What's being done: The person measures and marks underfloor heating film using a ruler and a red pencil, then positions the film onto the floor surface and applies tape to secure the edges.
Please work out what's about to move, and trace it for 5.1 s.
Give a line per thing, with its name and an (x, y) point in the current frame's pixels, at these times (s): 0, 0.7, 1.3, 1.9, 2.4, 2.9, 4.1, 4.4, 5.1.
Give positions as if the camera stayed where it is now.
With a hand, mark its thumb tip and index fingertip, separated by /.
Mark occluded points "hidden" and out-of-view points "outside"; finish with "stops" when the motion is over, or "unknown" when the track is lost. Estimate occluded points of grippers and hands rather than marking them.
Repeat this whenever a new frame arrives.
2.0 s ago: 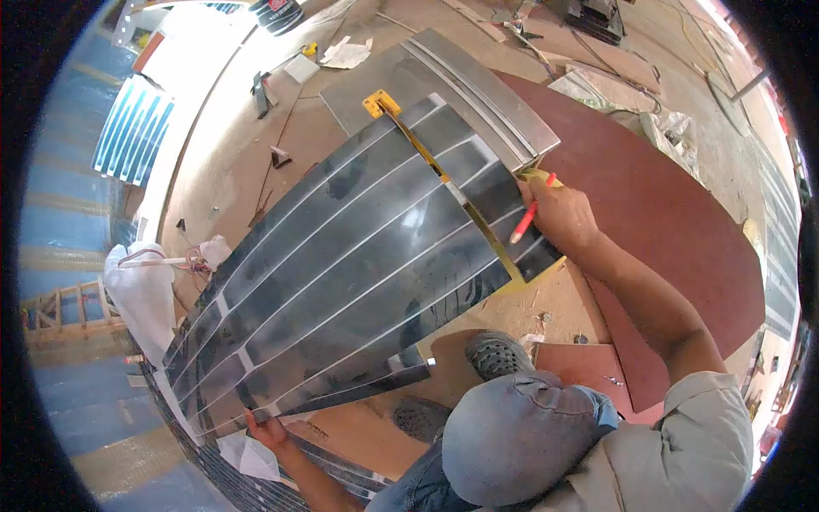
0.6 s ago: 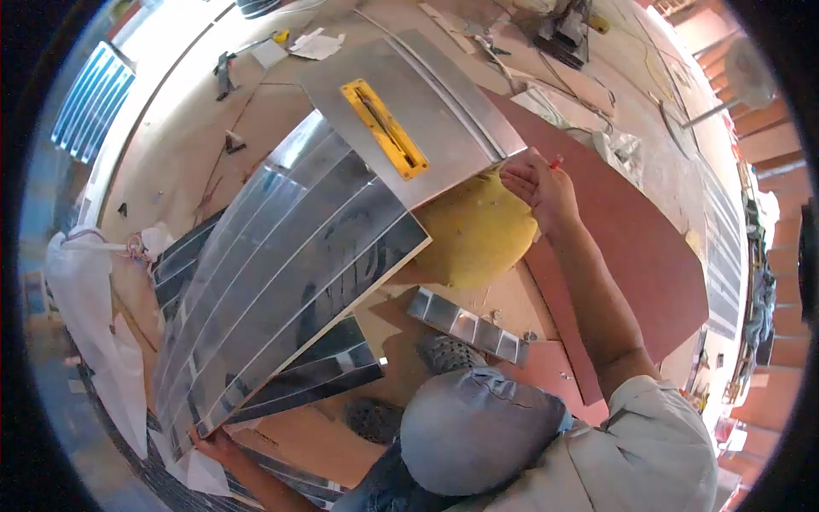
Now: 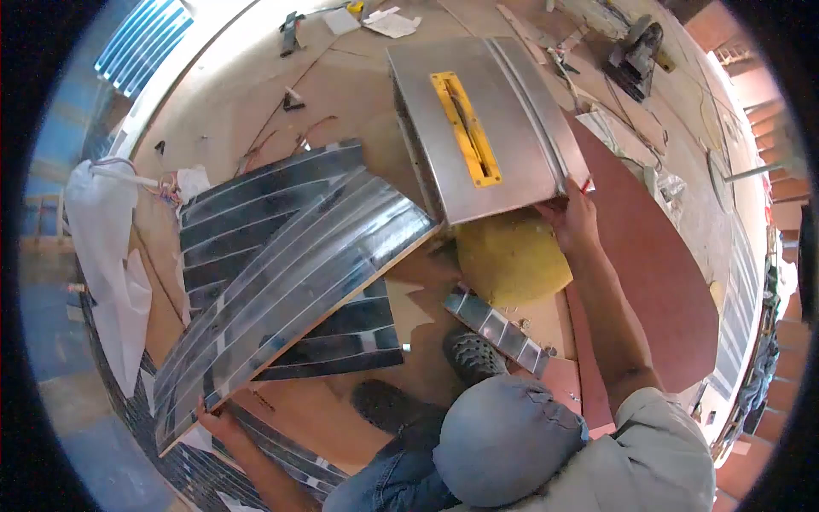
dark glossy panel with white stripes: (288, 282) (293, 298) (280, 278) (234, 196) (269, 155) (299, 134) (298, 130) (304, 133) (282, 134)
red pencil: (585, 187) (599, 303) (334, 297) (330, 208) (359, 172) (380, 152) (380, 154) (384, 158) (370, 152)
left hand: (202, 399)/(203, 393) (227, 411)/(217, 404) (224, 404)/(208, 401) (157, 325)/(155, 315) (176, 282)/(178, 275) (182, 260)/(188, 249) (172, 255)/(173, 246) (194, 253)/(175, 245) (171, 253)/(157, 252)
right hand: (570, 177)/(554, 180) (564, 282)/(556, 295) (326, 294)/(315, 278) (322, 200)/(304, 175) (358, 162)/(344, 134) (384, 143)/(380, 114) (385, 144)/(389, 121) (385, 149)/(392, 122) (373, 140)/(379, 114)

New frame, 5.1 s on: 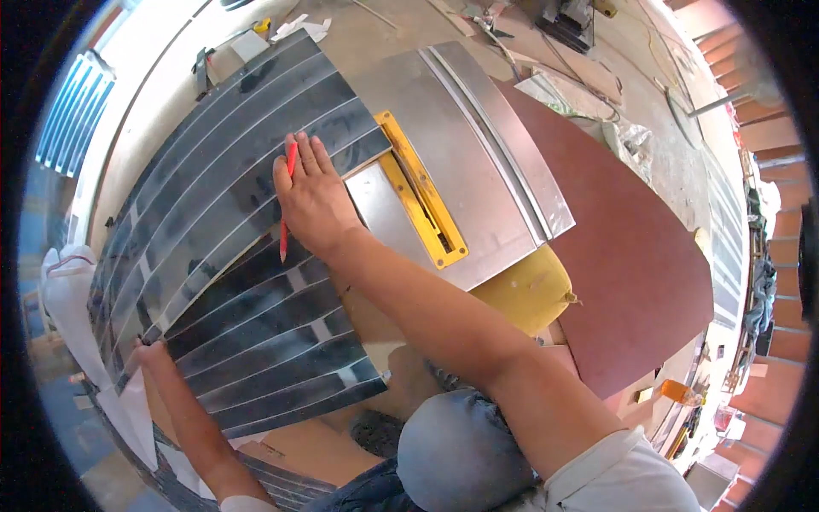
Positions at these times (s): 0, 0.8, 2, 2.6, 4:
dark glossy panel with white stripes: (211, 192) (213, 192) (216, 204) (226, 218) (221, 209)
red pencil: (287, 201) hidden (306, 225) (315, 242) (306, 221)
left hand: (151, 330)/(139, 332) (154, 334)/(145, 329) (154, 344)/(143, 336) (156, 351)/(148, 340) (149, 340)/(134, 328)

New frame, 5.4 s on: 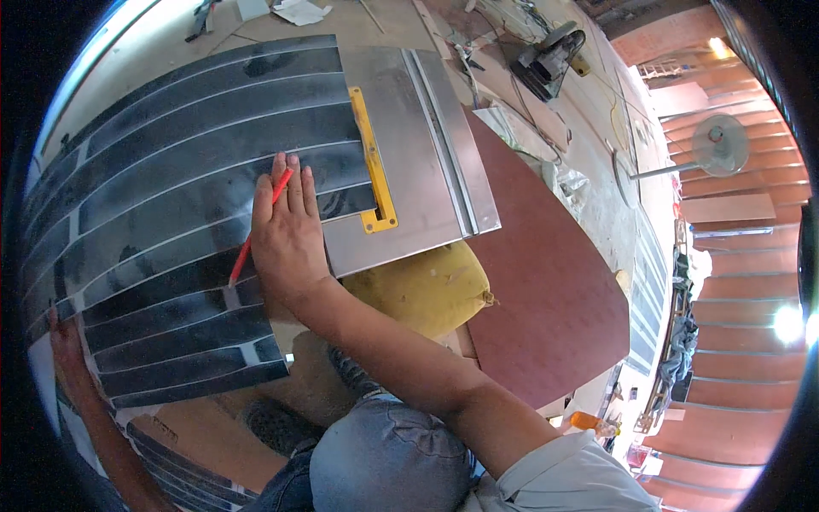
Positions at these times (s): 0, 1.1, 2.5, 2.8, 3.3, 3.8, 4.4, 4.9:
dark glossy panel with white stripes: (173, 173) (174, 190) (189, 202) (197, 213) (196, 236) (163, 272) (219, 281) (225, 323)
red pencil: (260, 225) (259, 257) (270, 272) (280, 283) (292, 324) (277, 359) outside (392, 46)
left hand: (65, 322)/(60, 306) (66, 341)/(61, 330) (70, 350)/(61, 333) (77, 355)/(69, 341) (73, 380)/(75, 371) (85, 397)/(84, 383) (113, 415)/(118, 406) (121, 442)/(124, 437)
right hand: (262, 212)/(272, 173) (266, 243)/(272, 202) (271, 259)/(279, 217) (278, 271)/(286, 228) (291, 308)/(295, 263) (280, 345)/(273, 306) outside (384, 52)/(392, 60)

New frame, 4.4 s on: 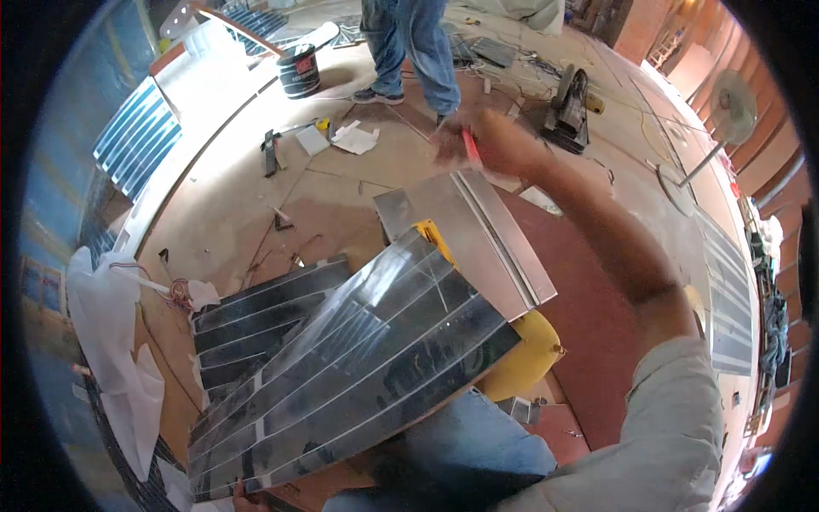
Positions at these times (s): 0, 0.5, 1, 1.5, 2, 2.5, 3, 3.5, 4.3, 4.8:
dark glossy panel with white stripes: (346, 371) (355, 402) (299, 411) (255, 477) hidden hidden hidden hidden hidden hidden
red pencil: (471, 148) (441, 164) hidden hidden hidden hidden hidden hidden hidden hidden
left hand: (240, 471)/(245, 465) (245, 490)/(249, 487) (252, 464)/(256, 460) outside unknown
right hand: (448, 158)/(445, 148) (437, 172)/(446, 174) (487, 211)/(477, 220) (528, 61)/(540, 75) outside unknown

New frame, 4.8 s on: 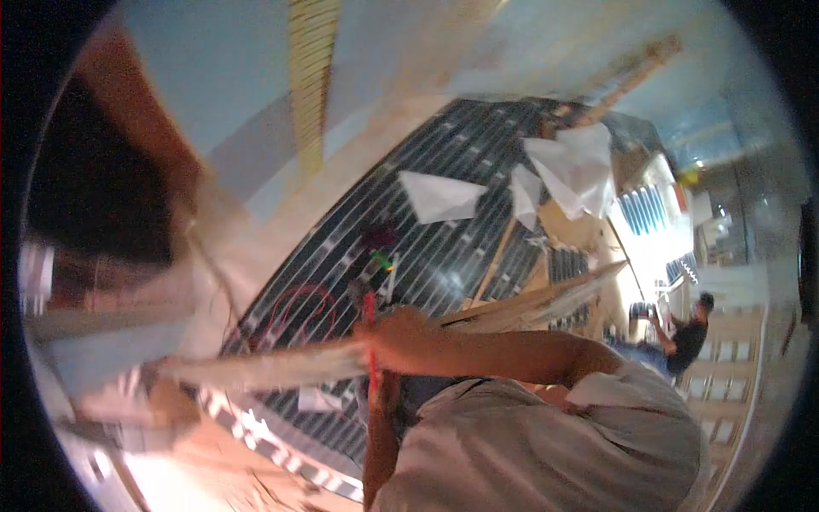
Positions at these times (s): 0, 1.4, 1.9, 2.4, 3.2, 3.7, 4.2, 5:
dark glossy panel with white stripes: (397, 343) (372, 230) (353, 243) (314, 295) (294, 257) (294, 257) (299, 257) (290, 262)
red pencil: (371, 348) (343, 188) (327, 197) (320, 202) (313, 206) (299, 209) (296, 211) (303, 198)
left hand: (387, 368)/(383, 355) (345, 361)/(345, 361) (325, 372)/(326, 370) (281, 336)/(291, 335) (279, 313)/(286, 306) (280, 310)/(285, 305) unknown
right hand: (365, 362)/(368, 345) (335, 184)/(358, 178) (318, 201)/(342, 193) (329, 218)/(349, 216) (307, 208)/(311, 207) (297, 213)/(306, 211) (293, 216)/(302, 212) (302, 212)/(300, 207)

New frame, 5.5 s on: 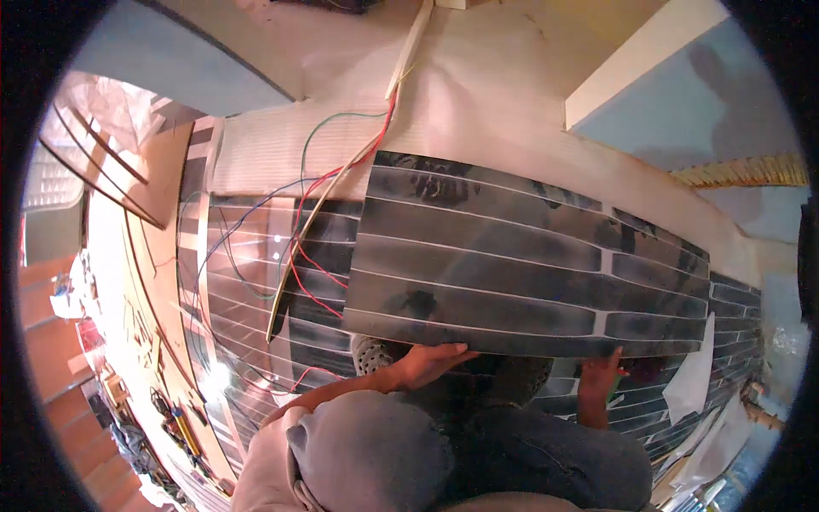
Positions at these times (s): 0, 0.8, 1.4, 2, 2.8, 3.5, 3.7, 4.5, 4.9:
dark glossy panel with white stripes: (531, 262) (529, 271) (530, 272) (532, 283) (522, 283) (512, 262) (505, 246) (494, 236) (487, 233)
red pencil: (619, 371) (601, 371) (597, 359) (631, 369) (651, 354) (661, 346) (656, 329) (647, 304) (653, 300)
bunch of colored wires with a thin pale strip: (326, 192) (326, 192) (323, 186) (316, 188) (356, 213) (346, 215) (338, 195) (319, 200) (302, 238)
left hand: (462, 347)/(475, 333) (401, 359)/(416, 368) (324, 198)/(297, 166) (320, 203)/(312, 211) (354, 255)/(358, 244) (342, 251)/(334, 236) (325, 240)/(318, 240) (311, 232)/(304, 217) (301, 254)/(296, 254)
right hand: (612, 357)/(604, 345) (588, 340)/(577, 338) (585, 345)/(579, 346) (618, 356)/(614, 354) (645, 347)/(641, 344) (651, 325)/(651, 336) (630, 313)/(650, 315) (644, 293)/(630, 295) (646, 286)/(634, 288)

